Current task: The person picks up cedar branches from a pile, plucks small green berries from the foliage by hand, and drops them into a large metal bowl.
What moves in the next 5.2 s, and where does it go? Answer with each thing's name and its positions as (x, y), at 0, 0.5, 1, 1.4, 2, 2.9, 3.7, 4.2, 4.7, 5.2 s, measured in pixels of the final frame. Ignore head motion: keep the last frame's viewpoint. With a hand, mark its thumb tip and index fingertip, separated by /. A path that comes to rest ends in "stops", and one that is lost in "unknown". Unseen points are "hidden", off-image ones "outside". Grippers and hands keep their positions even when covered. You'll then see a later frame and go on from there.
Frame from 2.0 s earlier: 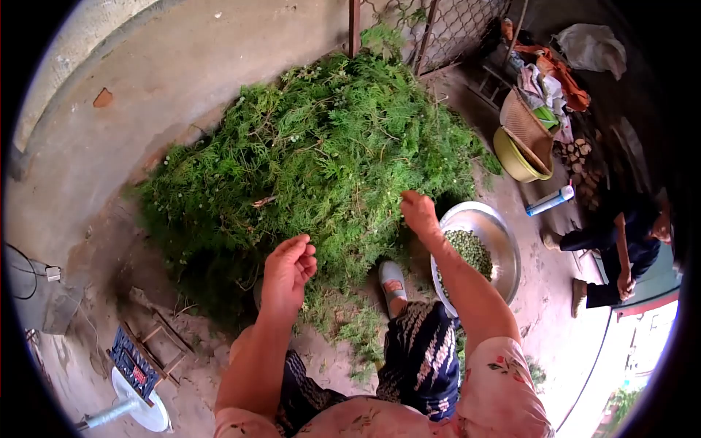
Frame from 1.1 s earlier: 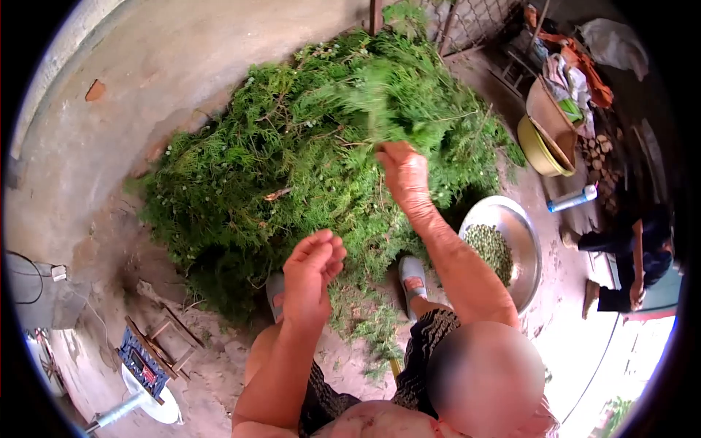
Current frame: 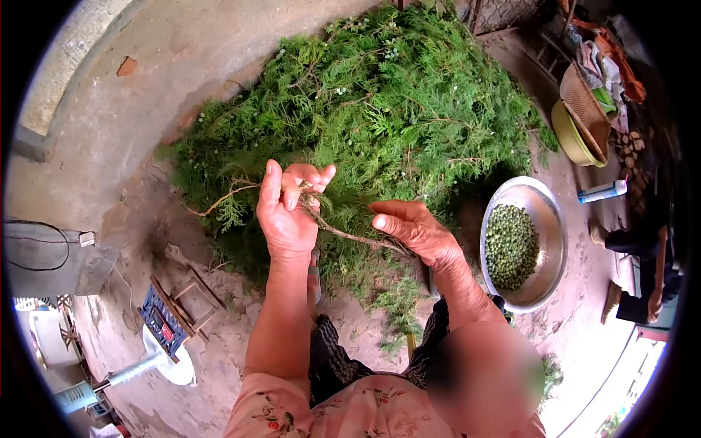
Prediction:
forked cedar branch: (334, 228) (347, 216) (357, 196) (359, 202) (362, 208) (373, 222) (373, 228) (370, 229) (375, 231) (376, 230)
handful of green berries: hidden hidden hidden hidden hidden hidden (406, 189) (427, 193) (408, 197) hidden
left hand: (266, 164)/(288, 207) (291, 172)/(284, 178) (352, 180)/(354, 177) (363, 188)/(358, 185) (360, 199)/(360, 193) (374, 195)/(374, 187) (378, 198)/(372, 184) (383, 206)/(378, 188) (389, 215)/(387, 201) (384, 206)/(381, 195)
right hand: (377, 216)/(376, 208) (391, 200)/(399, 178) (384, 206)/(394, 184) (389, 195)/(395, 185) (378, 206)/(378, 195) (378, 192)/(385, 181) (385, 193)/(390, 180) (427, 166)/(420, 164) (408, 177)/(396, 184) (398, 191)/(395, 192)

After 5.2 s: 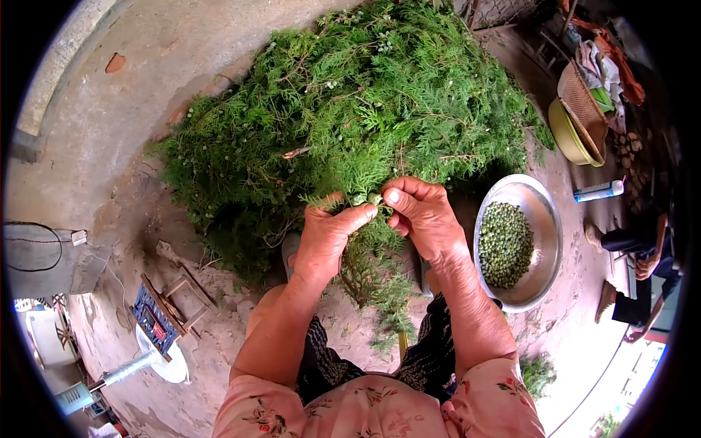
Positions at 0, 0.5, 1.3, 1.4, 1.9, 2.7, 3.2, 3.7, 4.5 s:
forked cedar branch: (364, 232) (361, 234) (352, 242) (354, 243) (329, 203) (372, 241) (378, 235) (342, 247) (347, 237)
left hand: (372, 208)/(369, 196) (370, 209)/(368, 195) (373, 218)/(372, 216) (377, 220)/(373, 218) (305, 171)/(323, 179) (432, 338)/(434, 318) (360, 206)/(357, 190) (325, 186)/(325, 182) (334, 185)/(340, 183)
right hand: (387, 191)/(384, 192) (386, 196)/(384, 179) (369, 220)/(368, 197) (370, 219)/(369, 200) (519, 200)/(521, 193) (369, 231)/(350, 230) (391, 245)/(368, 224) (359, 264)/(357, 246) (386, 270)/(369, 256)

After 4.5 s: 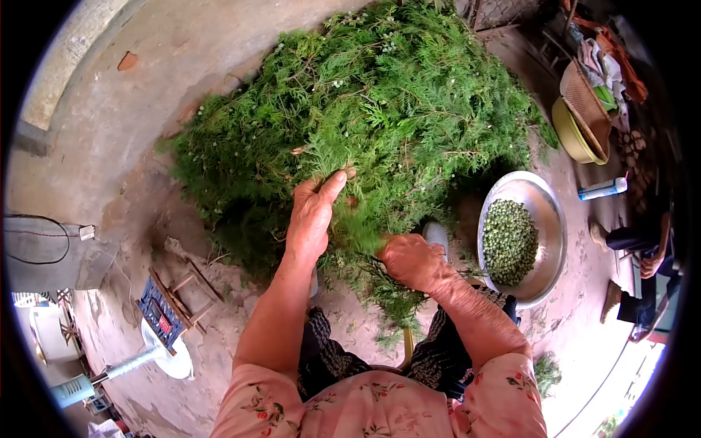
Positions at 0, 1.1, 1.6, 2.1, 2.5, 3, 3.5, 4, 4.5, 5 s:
forked cedar branch: (353, 224) (376, 238) (375, 236) (340, 223) (362, 226) (494, 224) (517, 379) hidden hidden hidden
bushy cedar branch: hidden hidden hidden hidden hidden hidden hidden (441, 122) (456, 128) (363, 119)
left hand: (340, 173)/(345, 172) (367, 214)/(375, 218) (356, 195)/(366, 206) (291, 169)/(305, 173) (267, 169)/(277, 174) (292, 166)/(306, 170) (309, 169)/(319, 170) (332, 171)/(340, 170) (360, 188)/(366, 185) (285, 166)/(300, 161)
right hand: (390, 258)/(374, 245) (399, 187)/(387, 180) (430, 178)/(421, 184) (500, 214)/(502, 191) (405, 253)/(419, 203) (526, 251)/(529, 246) (541, 335)/(538, 337) (450, 146)/(445, 153) (440, 168)/(436, 169) (375, 228)/(376, 220)

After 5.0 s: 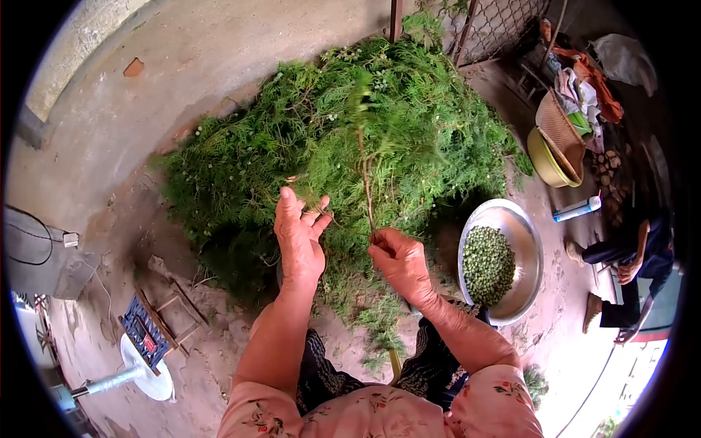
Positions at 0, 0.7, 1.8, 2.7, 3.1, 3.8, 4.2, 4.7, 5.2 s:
bushy cedar branch: (365, 153) (326, 192) (349, 200) (340, 204) (347, 202) (350, 202) stops
left hand: (297, 192)/(307, 188) (332, 196)/(315, 189) (357, 232)/(347, 207) (357, 223)/(352, 214) (353, 223)/(350, 207) (358, 221)/(358, 215) (349, 208)/(354, 211) (358, 211)/(353, 213) (355, 211)/(355, 212)
right hand: (373, 250)/(373, 243) (365, 288)/(366, 284) (376, 228)/(374, 220) (386, 220)/(385, 219) (367, 232)/(362, 223) (366, 225)/(362, 206) (372, 225)/(376, 218) (374, 220)/(374, 211) (372, 218)/(377, 204)

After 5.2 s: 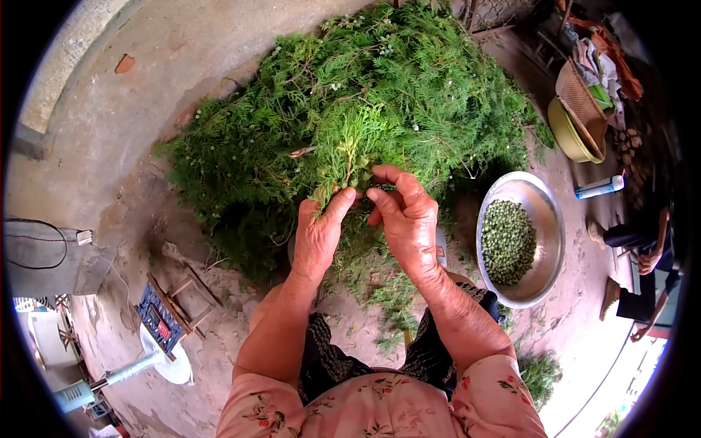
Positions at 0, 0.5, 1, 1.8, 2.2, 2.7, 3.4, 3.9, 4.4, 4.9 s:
bushy cedar branch: (350, 177) (381, 219) (396, 344) (406, 381) (399, 373) (397, 373) (395, 381) (398, 385) (402, 376) (403, 384)
handful of green berries: hidden hidden hidden (460, 375) (447, 375) (430, 374) hidden hidden hidden hidden
left hand: (350, 189)/(353, 188) (378, 228)/(376, 229) (389, 348)/(387, 345) (397, 383)/(394, 375) (392, 371)/(392, 368) (388, 368)/(387, 366) (394, 374)/(387, 373) (402, 380)/(383, 387) (399, 372)/(384, 371) (399, 375)/(396, 373)
right hand: (372, 195)/(377, 179) (391, 221)/(397, 207) (410, 337)/(409, 327) (469, 368)/(468, 362) (407, 376)/(409, 362) (424, 372)/(422, 364) (409, 373)/(406, 369) (410, 374)/(407, 372) (448, 373)/(444, 370) (402, 375)/(408, 368)

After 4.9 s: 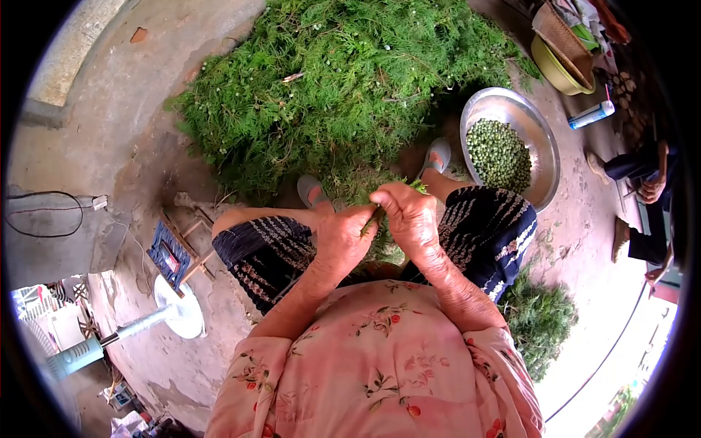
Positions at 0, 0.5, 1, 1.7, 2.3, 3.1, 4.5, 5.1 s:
bushy cedar branch: (380, 221) (383, 220) (372, 207) (378, 222) (378, 229) (360, 211) (358, 207) (359, 215)
left hand: (377, 216)/(373, 213) (385, 210)/(381, 203) (356, 196)/(361, 196) (370, 203)/(372, 201) (376, 209)/(365, 218) (348, 191)/(348, 187) (353, 191)/(350, 186) (342, 182)/(340, 172)
right hand: (372, 196)/(380, 197) (420, 169)/(408, 187) (398, 186)/(394, 176) (385, 188)/(382, 195) (379, 191)/(384, 175) (394, 183)/(388, 181) (379, 192)/(372, 182) (419, 165)/(405, 168)

